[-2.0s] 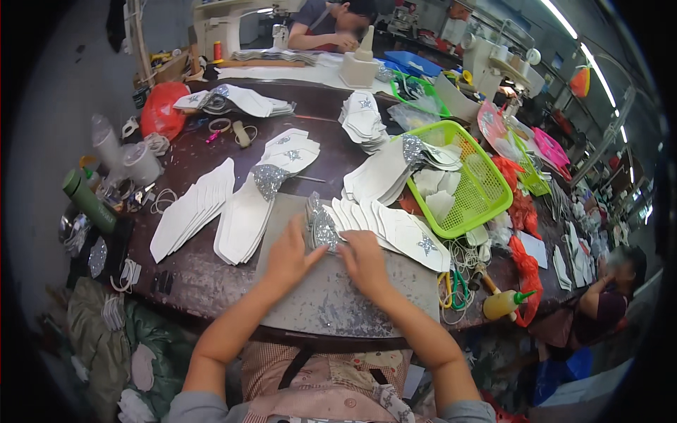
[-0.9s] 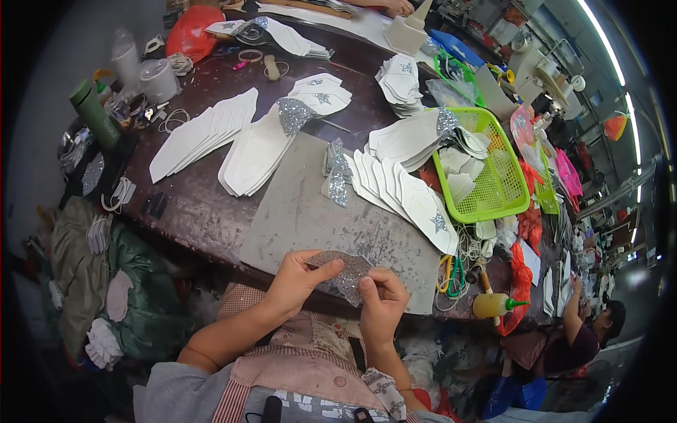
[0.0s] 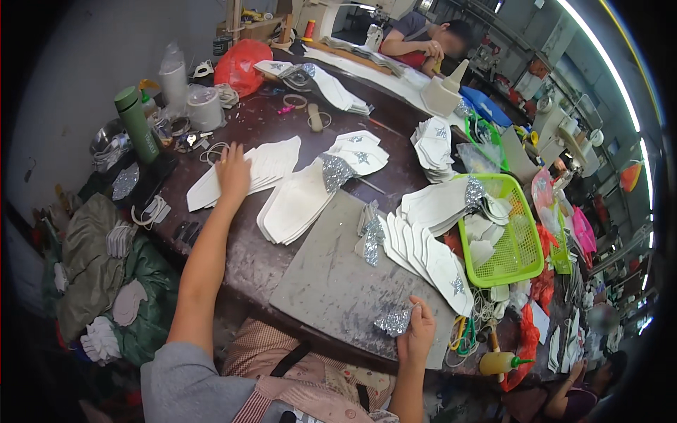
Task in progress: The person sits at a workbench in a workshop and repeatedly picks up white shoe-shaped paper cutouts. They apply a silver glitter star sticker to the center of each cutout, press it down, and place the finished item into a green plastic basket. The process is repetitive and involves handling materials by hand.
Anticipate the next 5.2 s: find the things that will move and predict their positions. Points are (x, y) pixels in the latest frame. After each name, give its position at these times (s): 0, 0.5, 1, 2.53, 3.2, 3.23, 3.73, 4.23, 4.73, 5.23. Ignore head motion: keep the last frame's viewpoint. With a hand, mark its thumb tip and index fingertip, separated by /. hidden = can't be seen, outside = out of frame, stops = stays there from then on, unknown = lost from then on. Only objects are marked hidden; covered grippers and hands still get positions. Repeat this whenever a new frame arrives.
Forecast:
silver glitter heel piece: (394, 320) (391, 322) (363, 373) (317, 373) (315, 377) (317, 377) (313, 380) (313, 380) (316, 379) (330, 364)
plain white shoe panel: (220, 182) (257, 175) (323, 334) (320, 318) (323, 324) (323, 324) (326, 330) (331, 327) (306, 333) (287, 361)
left hand: (252, 162)/(244, 147) (256, 166)/(254, 162) (361, 347)/(363, 344) (320, 381)/(315, 370) (313, 371)/(313, 369) (312, 371)/(312, 370) (314, 373)/(300, 379) (312, 367)/(302, 375) (291, 361)/(275, 355) (315, 373)/(319, 348)
right hand: (415, 306)/(409, 299) (415, 321)/(412, 313) (376, 364)/(379, 343) (345, 375)/(342, 366) (332, 382)/(330, 375) (330, 380)/(328, 371) (323, 383)/(317, 369) (322, 375)/(320, 362) (337, 386)/(339, 374) (438, 262)/(445, 253)

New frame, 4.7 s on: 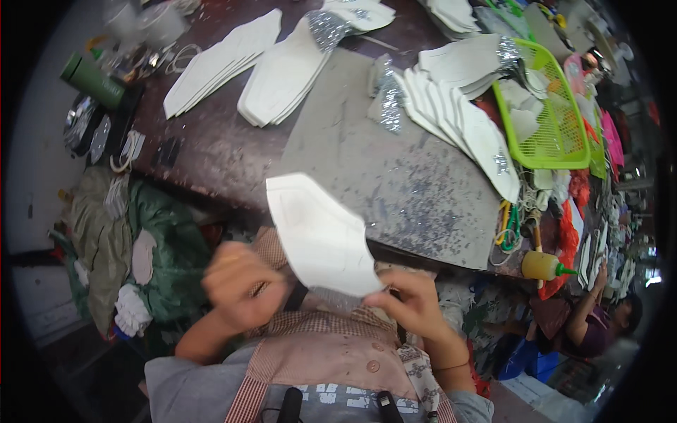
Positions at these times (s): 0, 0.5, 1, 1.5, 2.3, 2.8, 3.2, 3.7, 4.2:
silver glitter heel piece: (338, 299) (356, 282) (379, 280) (379, 311) (371, 319) (383, 293) (411, 297) (418, 307) (395, 303)
plain white shoe panel: (320, 235) (303, 282) (312, 254) hidden hidden hidden hidden hidden hidden
white shoe panel with glitter star: (489, 148) (489, 148) (476, 129) (435, 254) (424, 253) (420, 239) (395, 222) (398, 237) (363, 240)
left hand: (298, 286)/(277, 281) (334, 296)/(335, 258) (353, 281)/(356, 264) (365, 298)/(368, 255) (363, 308)/(361, 296) (366, 275)/(371, 262) (368, 296)/(370, 287) (376, 316)/(376, 305) (378, 302)/(378, 282)
right hand: (365, 305)/(366, 288) (472, 128)/(479, 117) (473, 120)/(481, 110) (388, 276)/(390, 268) (382, 292)/(385, 289) (446, 237)/(453, 226) (383, 312)/(395, 285) (397, 312)/(404, 296) (384, 309)/(392, 301)

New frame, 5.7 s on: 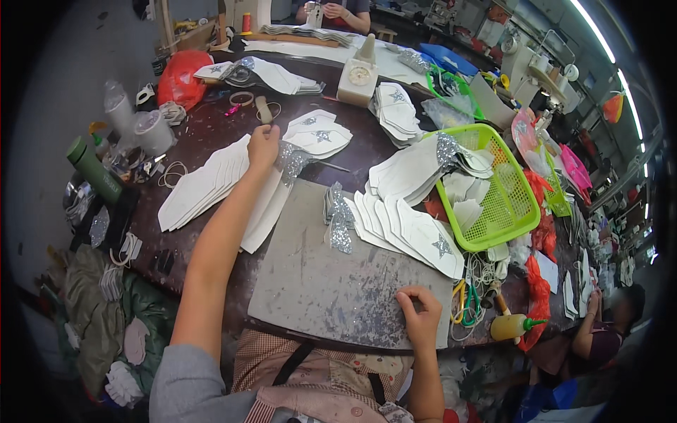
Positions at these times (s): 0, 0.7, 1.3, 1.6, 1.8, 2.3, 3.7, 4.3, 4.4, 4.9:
plain white shoe panel: (267, 201) (249, 199) stops
silver glitter heel piece: (338, 235) (339, 222) (331, 274) (337, 310) (340, 305) (372, 301) (347, 377) (339, 384) (339, 385) (312, 379)
plain white shoe panel: (201, 183) (201, 183) (201, 183) (201, 183) (201, 183) (201, 183) (305, 339) (300, 340) (299, 341) (311, 320)
left hand: (281, 131)/(269, 128) (293, 228)/(288, 191) (333, 287)/(319, 253) (330, 305)/(340, 299) (333, 309)/(341, 306) (221, 163)/(213, 148) (344, 356)/(347, 330) (340, 370)/(355, 341) (339, 372)/(355, 344) (315, 391)/(307, 375)
right hand: (403, 294)/(404, 292) (334, 238)/(347, 219) (336, 272)/(343, 266) (360, 315)/(363, 314) (362, 308)/(364, 306) (392, 291)/(389, 282) (360, 363)/(360, 340) (354, 368)/(349, 354) (353, 369)/(349, 356) (346, 374)/(343, 366)

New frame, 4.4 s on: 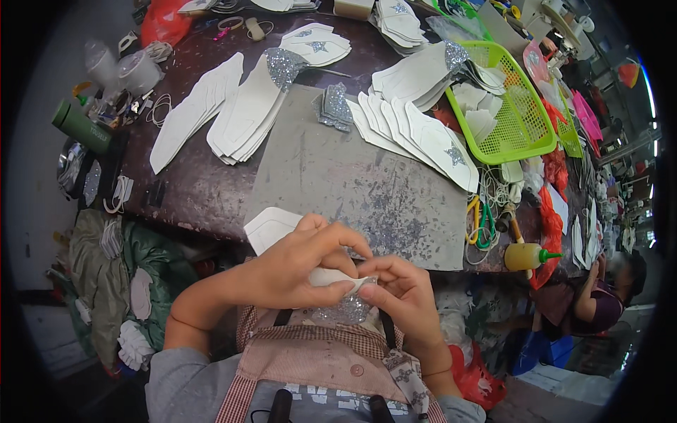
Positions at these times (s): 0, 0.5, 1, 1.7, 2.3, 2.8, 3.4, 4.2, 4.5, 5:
silver glitter heel piece: (347, 308) (316, 306) (309, 314) (312, 309) (321, 317) (329, 336) (329, 302) (344, 324) (339, 334) (340, 340)
plain white shoe panel: (299, 252) (315, 232) (312, 240) (315, 243) (310, 250) (305, 277) hidden hidden hidden hidden
white shoe panel with glitter star: (442, 146) (442, 146) (442, 146) (442, 146) (442, 146) (442, 146) (429, 147) (381, 280) (383, 288) (384, 292)
left hand: (347, 291)/(365, 254) (321, 319)/(311, 301) (309, 316)/(305, 312) (313, 310)/(308, 312) (316, 307)/(322, 302) (291, 347)/(284, 302) (307, 313)/(319, 288) (334, 320)/(342, 258) (332, 326)/(339, 300) (332, 329)/(338, 318)
right hand: (363, 289)/(358, 273) (355, 298)/(352, 288) (336, 315)/(335, 309) (325, 313)/(319, 301) (338, 317)/(329, 300) (350, 345)/(347, 324) (422, 143)/(431, 129) (359, 291)/(360, 278) (353, 311)/(356, 304) (355, 316)/(359, 311)

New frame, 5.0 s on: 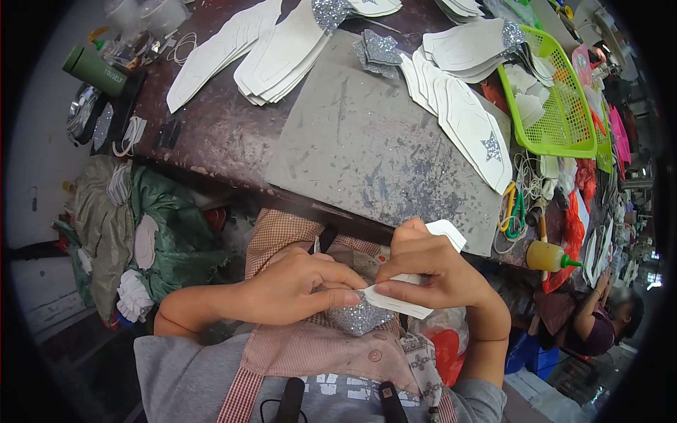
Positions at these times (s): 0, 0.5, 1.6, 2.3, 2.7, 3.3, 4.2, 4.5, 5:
silver glitter heel piece: (360, 316) (370, 291) (378, 274) (356, 283) (312, 258) (328, 21) (331, 9) stops
plain white shoe panel: hidden hidden hidden hidden (273, 282) (297, 66) (284, 52) stops
white shoe panel with glitter star: (420, 270) (427, 229) (351, 207) (331, 214) (275, 190) outside outside stops
silver glitter heel piece: hidden hidden hidden (380, 48) (380, 48) (380, 48) (383, 49) (383, 142) (389, 188)
left hand: (354, 304)/(361, 291) (360, 268)/(368, 255) (347, 286)/(347, 248) (353, 278)/(350, 248) (277, 246)/(258, 190) outside (371, 43)/(368, 37) (376, 125)/(363, 118) (368, 171)/(356, 157)
right hand: (383, 293)/(387, 288) (428, 253)/(436, 244) (363, 282)/(362, 268) (365, 274)/(368, 276) (389, 224)/(396, 212) (428, 169)/(432, 166) (418, 80)/(422, 71) (397, 154)/(404, 146) (399, 191)/(400, 190)

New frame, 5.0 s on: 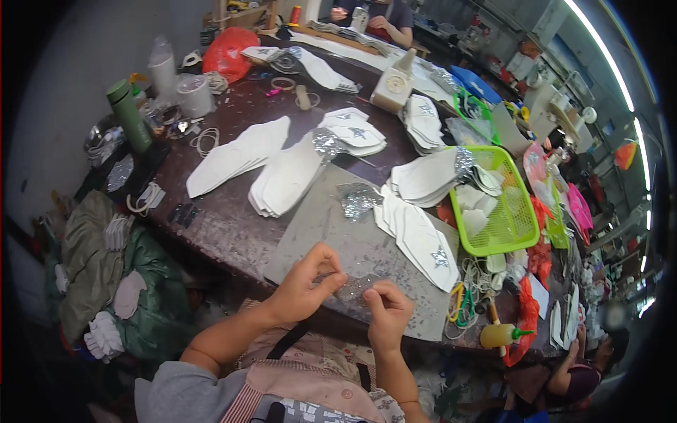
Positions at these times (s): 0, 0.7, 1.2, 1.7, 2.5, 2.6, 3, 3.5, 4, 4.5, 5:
silver glitter heel piece: (358, 289) (390, 277) (377, 318) (355, 338) (341, 337) (340, 328) (310, 353) (310, 347) (306, 355) (303, 359) (335, 351)
plain white shoe panel: (236, 155) (230, 159) (309, 265) (317, 296) (322, 270) (330, 280) (312, 296) (315, 294) (315, 297) (315, 302) (258, 306)
left hand: (345, 277)/(338, 267) (252, 147)/(245, 134) (341, 278)/(341, 273) (359, 317)/(359, 311) (349, 313)/(350, 301) (317, 313)/(312, 301) (313, 355)/(310, 348) (313, 346)/(313, 340) (299, 350)/(291, 354) (297, 337)/(300, 345) (321, 362)/(336, 327)
right hand: (365, 292)/(366, 292) (408, 277)/(404, 265) (400, 308)/(397, 295) (372, 328)/(371, 310) (364, 328)/(360, 320) (371, 321)/(367, 314) (334, 355)/(332, 347) (332, 345)/(326, 340) (313, 349)/(311, 344) (315, 356)/(309, 349) (346, 332)/(341, 326)

